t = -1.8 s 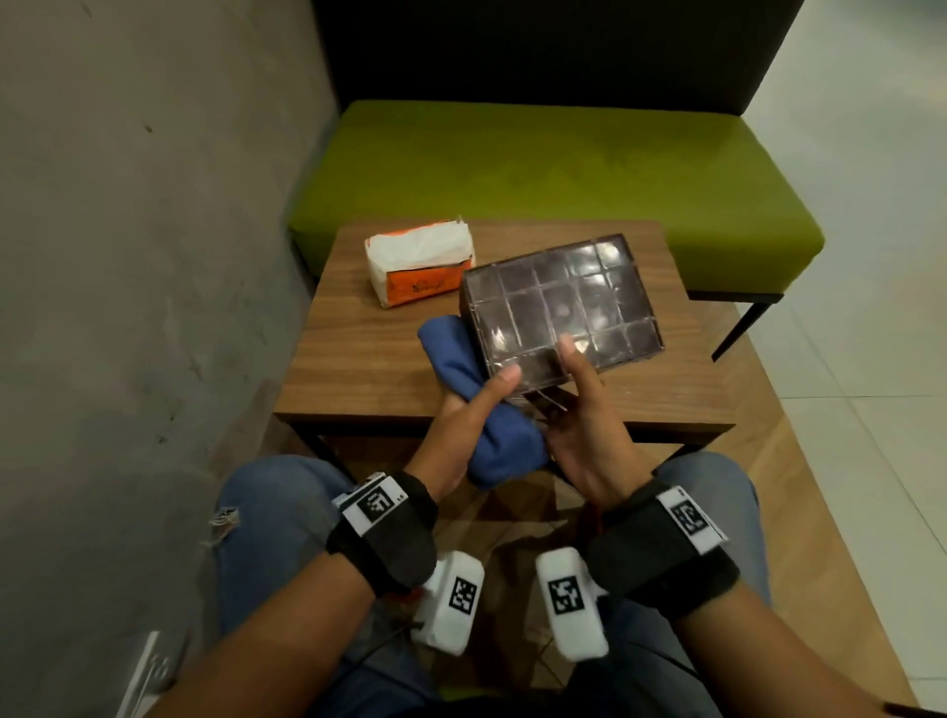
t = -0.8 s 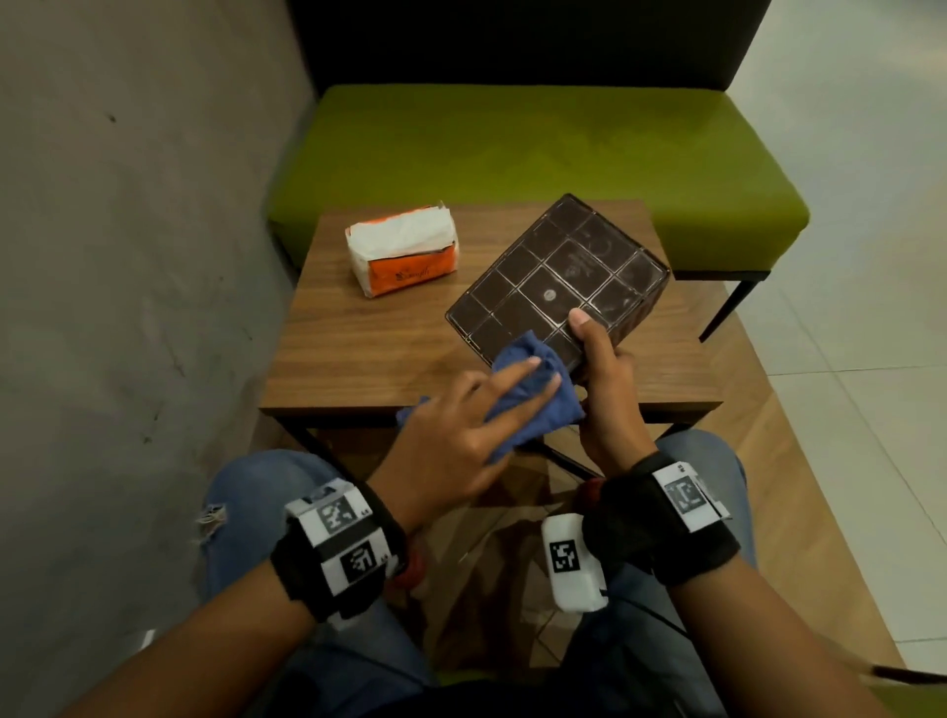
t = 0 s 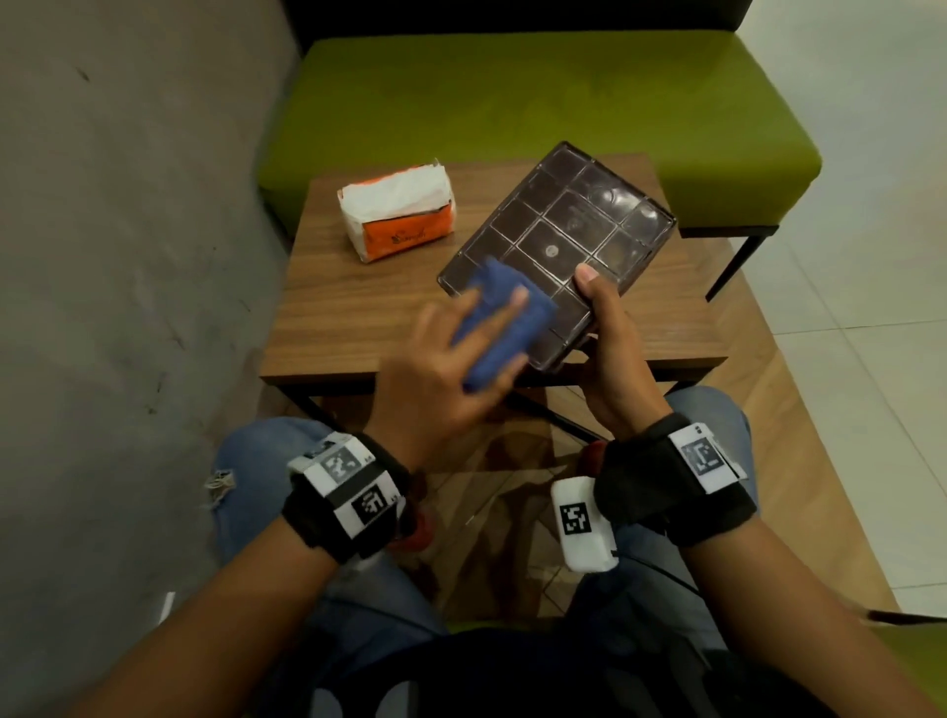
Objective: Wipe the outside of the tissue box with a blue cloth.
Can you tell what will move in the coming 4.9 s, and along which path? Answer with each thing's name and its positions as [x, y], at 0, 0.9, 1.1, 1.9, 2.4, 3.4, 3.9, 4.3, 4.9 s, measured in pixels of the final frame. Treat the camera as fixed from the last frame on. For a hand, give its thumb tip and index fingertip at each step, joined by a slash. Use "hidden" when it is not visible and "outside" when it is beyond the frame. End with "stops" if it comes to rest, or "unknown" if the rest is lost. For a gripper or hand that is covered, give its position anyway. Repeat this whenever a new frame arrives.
brown tissue box: [559, 259] [528, 307] [533, 314] [510, 323] [530, 316] [538, 296] [560, 290] [546, 308] [520, 319]
brown grid-patterned lid: [556, 253] [523, 303] [528, 310] [507, 320] [512, 314] [524, 296] [547, 286] [529, 305] [520, 316]
blue cloth: [502, 318] [451, 279] [455, 251] [448, 272] [462, 314] [484, 359] [453, 349] [454, 319] [411, 331]
left hand: [519, 354]/[514, 293] [484, 236]/[465, 212] [458, 238]/[466, 160] [462, 231]/[423, 224] [486, 312]/[467, 282] [505, 373]/[500, 339] [478, 333]/[456, 334] [477, 294]/[452, 290] [452, 261]/[436, 262]
right hand: [573, 268]/[564, 287] [544, 301]/[561, 313] [553, 302]/[567, 315] [532, 312]/[558, 329] [528, 306]/[571, 318] [550, 280]/[597, 264] [577, 277]/[628, 270] [561, 298]/[617, 273] [556, 301]/[570, 288]

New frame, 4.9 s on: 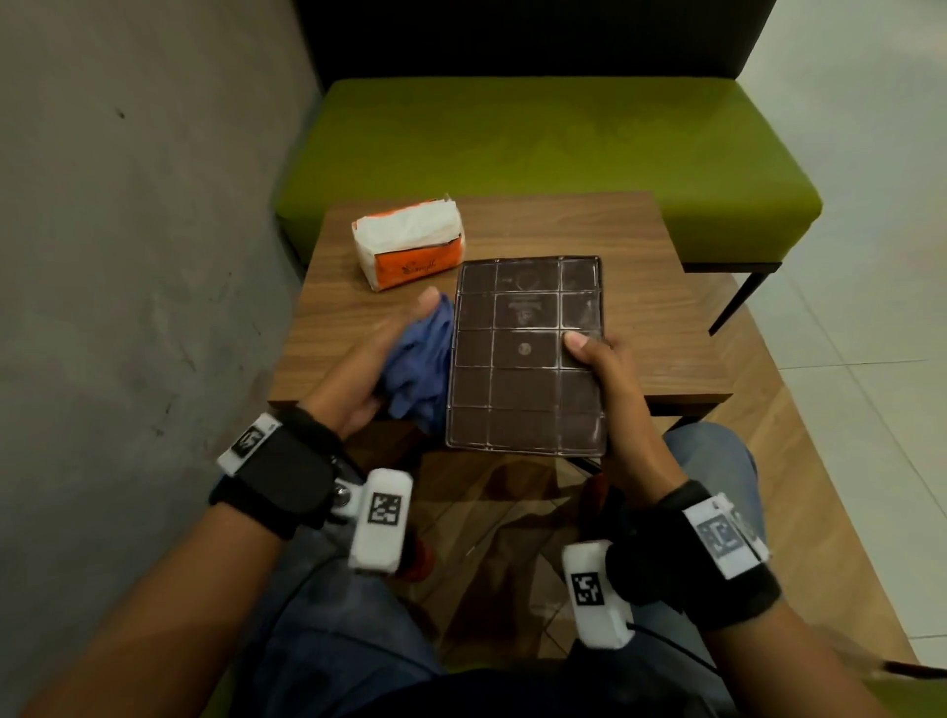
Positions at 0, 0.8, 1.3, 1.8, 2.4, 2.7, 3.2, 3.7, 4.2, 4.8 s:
brown tissue box: [527, 354] [553, 314] [518, 336] [529, 333] [532, 346] [530, 348] [518, 363] [523, 361] [523, 360] [524, 349]
brown grid-patterned lid: [527, 351] [548, 311] [506, 336] [520, 331] [521, 344] [518, 347] [503, 361] [509, 360] [510, 359] [513, 349]
blue cloth: [420, 364] [452, 397] [442, 320] [481, 339] [460, 343] [500, 346] [460, 319] [492, 325] [474, 382] [442, 318]
left hand: [463, 300]/[447, 297] [466, 321]/[452, 331] [461, 309]/[438, 280] [501, 328]/[482, 304] [466, 336]/[453, 301] [504, 345]/[499, 311] [469, 321]/[475, 295] [502, 315]/[508, 293] [483, 363]/[492, 344] [447, 305]/[448, 286]
right hand: [562, 339]/[576, 325] [585, 330]/[670, 292] [540, 326]/[613, 253] [553, 325]/[628, 262] [560, 337]/[640, 276] [549, 340]/[625, 274] [545, 357]/[616, 287] [547, 354]/[612, 281] [549, 347]/[615, 280] [556, 338]/[615, 270]

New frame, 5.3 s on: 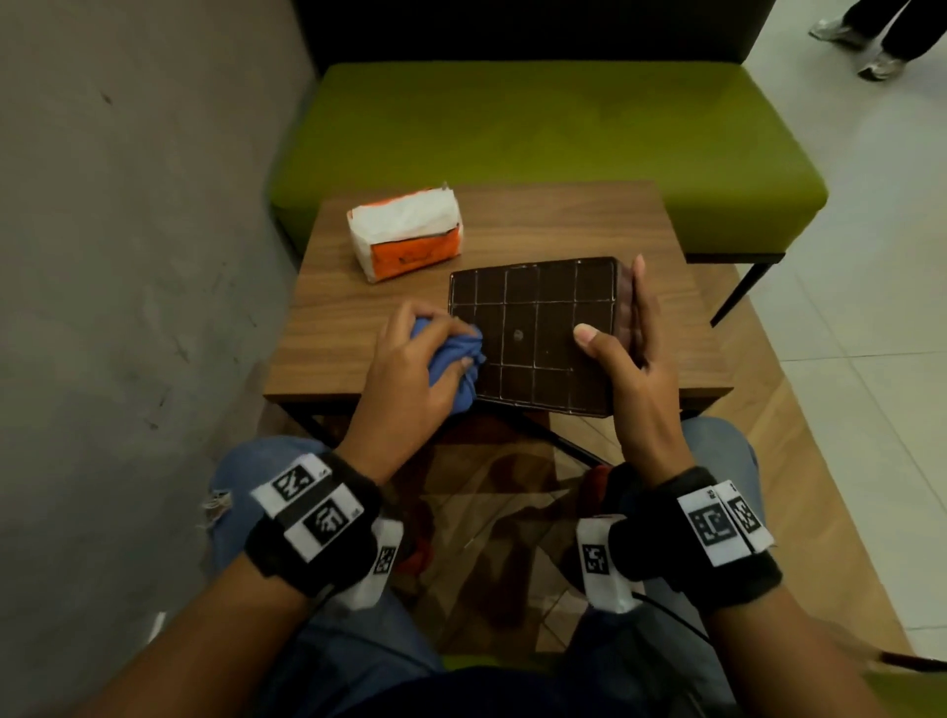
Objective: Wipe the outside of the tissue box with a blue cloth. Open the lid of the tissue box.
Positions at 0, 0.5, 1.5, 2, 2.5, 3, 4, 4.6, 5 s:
brown tissue box: [542, 336] [509, 332] [513, 350] [539, 292] [520, 301] [544, 305] [596, 318] [588, 299] [588, 299]
brown grid-patterned lid: [530, 335] [491, 331] [500, 349] [530, 286] [500, 298] [539, 303] [600, 290] [591, 281] [591, 281]
blue cloth: [453, 360] [503, 267] [451, 292] [465, 366] [439, 338] [447, 334] [436, 402] [443, 376] [441, 383]
left hand: [468, 354]/[472, 333] [519, 262]/[502, 225] [460, 281]/[453, 261] [465, 342]/[443, 337] [446, 313]/[420, 313] [474, 343]/[443, 302] [457, 397]/[422, 367] [463, 382]/[435, 309] [415, 347]/[429, 306]
right hand: [575, 327]/[637, 259] [527, 321]/[584, 257] [543, 347]/[599, 279] [565, 318]/[656, 279] [516, 353]/[606, 305] [568, 318]/[597, 311] [588, 306]/[588, 331] [451, 371]/[458, 333] [469, 385]/[482, 317]

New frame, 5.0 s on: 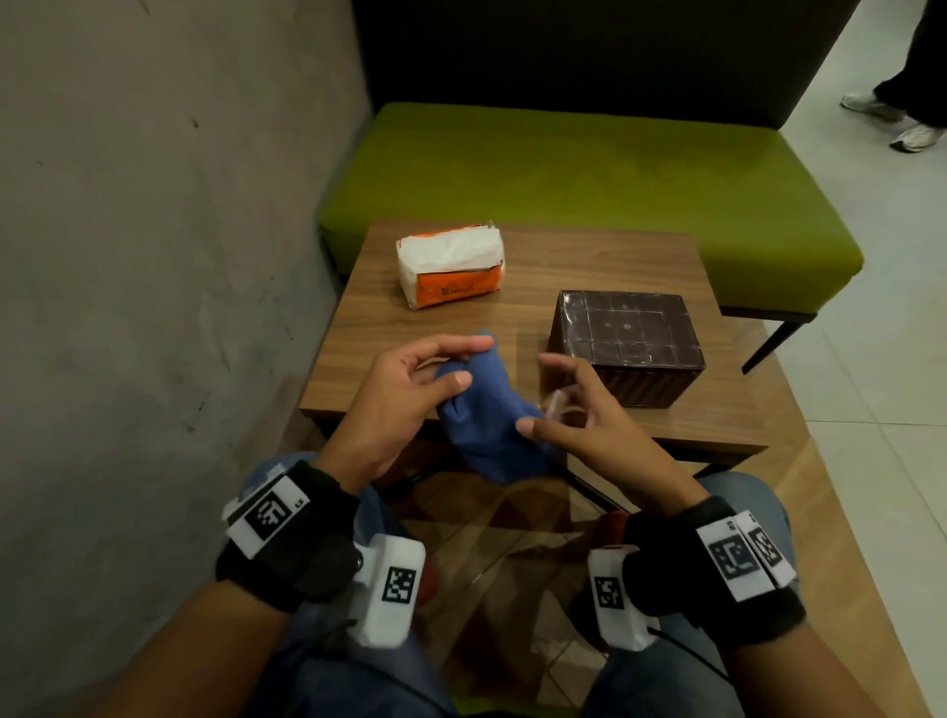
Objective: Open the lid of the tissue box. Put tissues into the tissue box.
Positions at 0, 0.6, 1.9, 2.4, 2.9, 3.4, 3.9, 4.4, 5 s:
brown tissue box: [624, 349] [624, 349] [624, 349] [621, 341] [586, 368] [580, 376] [585, 376] [590, 380] [596, 366]
brown grid-patterned lid: [630, 329] [630, 329] [630, 329] [624, 322] [594, 352] [586, 350] [592, 352] [611, 315] [554, 239]
blue cloth: [490, 415] [486, 369] [447, 356] [436, 354] stops
left hand: [468, 378]/[486, 340] [426, 313]/[438, 253] [433, 348]/[438, 317] [584, 386]/[565, 279] [545, 413]/[540, 296] [544, 415]/[548, 310] [552, 405]/[564, 321] [573, 339]/[570, 306] [499, 197]/[493, 179]
right hand: [515, 420]/[532, 354] [527, 345]/[533, 335] [495, 349]/[493, 300] [612, 382]/[604, 283] [582, 410]/[567, 316] [572, 399]/[563, 325] [571, 391]/[570, 320] [635, 373]/[649, 390] [620, 398]/[618, 393]

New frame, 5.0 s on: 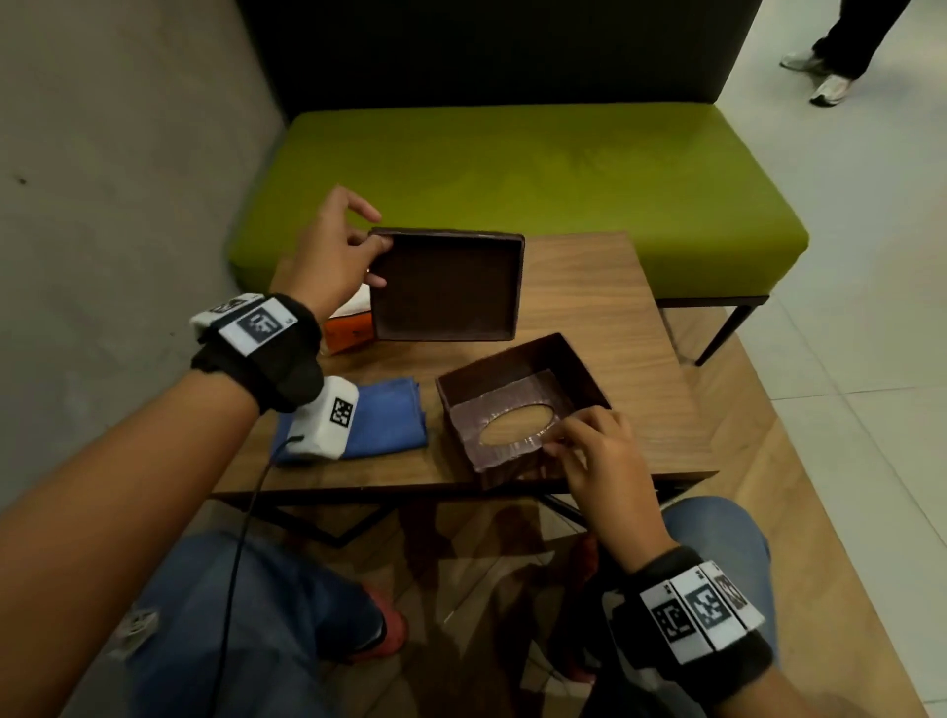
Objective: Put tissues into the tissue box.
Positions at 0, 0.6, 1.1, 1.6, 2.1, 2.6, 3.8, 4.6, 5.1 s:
brown tissue box: [524, 410] [527, 388] [519, 378] stops
brown grid-patterned lid: [445, 284] [497, 306] [470, 306] stops
stack of white tissues: [352, 301] [352, 301] [352, 301] [376, 279] [374, 271] [301, 218] [451, 430] [467, 431] [490, 384]
left hand: [385, 235]/[372, 216] [454, 293]/[457, 273] [344, 276]/[342, 271] [375, 309]/[375, 284] [362, 282]/[360, 269] [290, 216]/[286, 208] [442, 374]/[466, 375] [461, 386]/[451, 359] [423, 389]/[453, 375]
right hand: [549, 448]/[547, 444] [542, 444]/[546, 436] [528, 429]/[531, 423] [524, 431]/[530, 412] [523, 441]/[526, 419] [487, 391]/[492, 368] [474, 379]/[456, 371] [480, 376]/[474, 366] [511, 359]/[518, 339]

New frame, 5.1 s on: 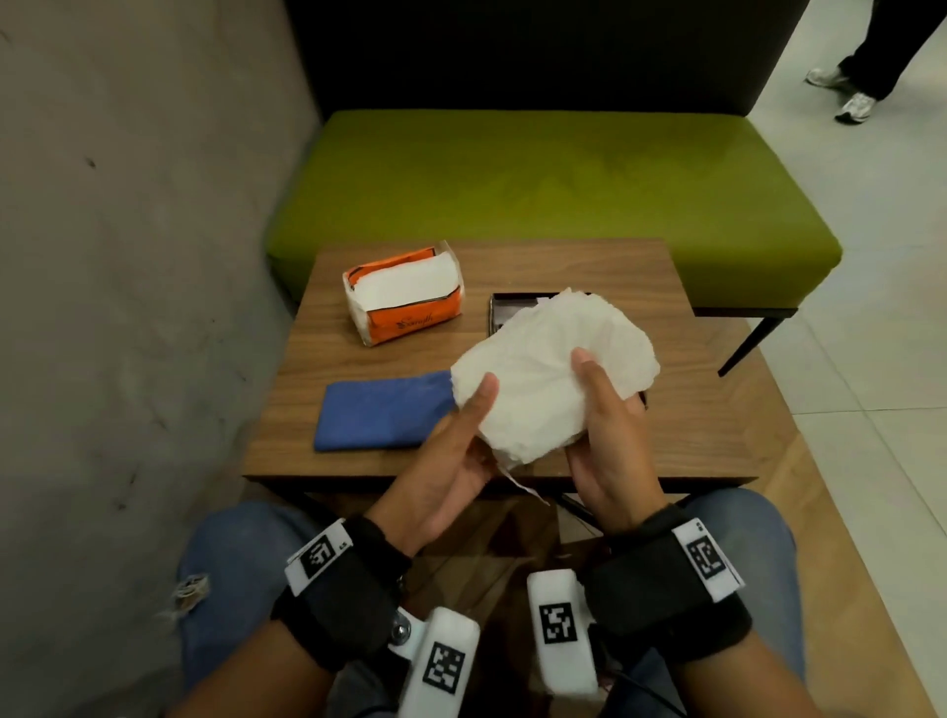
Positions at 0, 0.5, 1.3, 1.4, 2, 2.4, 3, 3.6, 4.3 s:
stack of white tissues: [552, 376] [529, 408] [607, 342] [605, 337] [571, 364] [566, 370] stops
stack of white tissues: [405, 283] [405, 283] [405, 283] [405, 283] [405, 283] [405, 283] [405, 283] [420, 276] [425, 271]
left hand: [492, 378]/[512, 367] [504, 408]/[501, 371] [545, 317]/[561, 325] [550, 324]/[561, 327] [532, 369]/[525, 337] [541, 358]/[537, 334] [439, 267]/[451, 273] [414, 302]/[405, 289] [405, 292]/[399, 284]
right hand: [572, 354]/[573, 335] [585, 348]/[566, 344] [639, 333]/[651, 289] [637, 331]/[651, 284] [601, 355]/[600, 322] [585, 373]/[585, 333] [512, 407]/[531, 382] [510, 443]/[526, 407] [515, 443]/[528, 406]

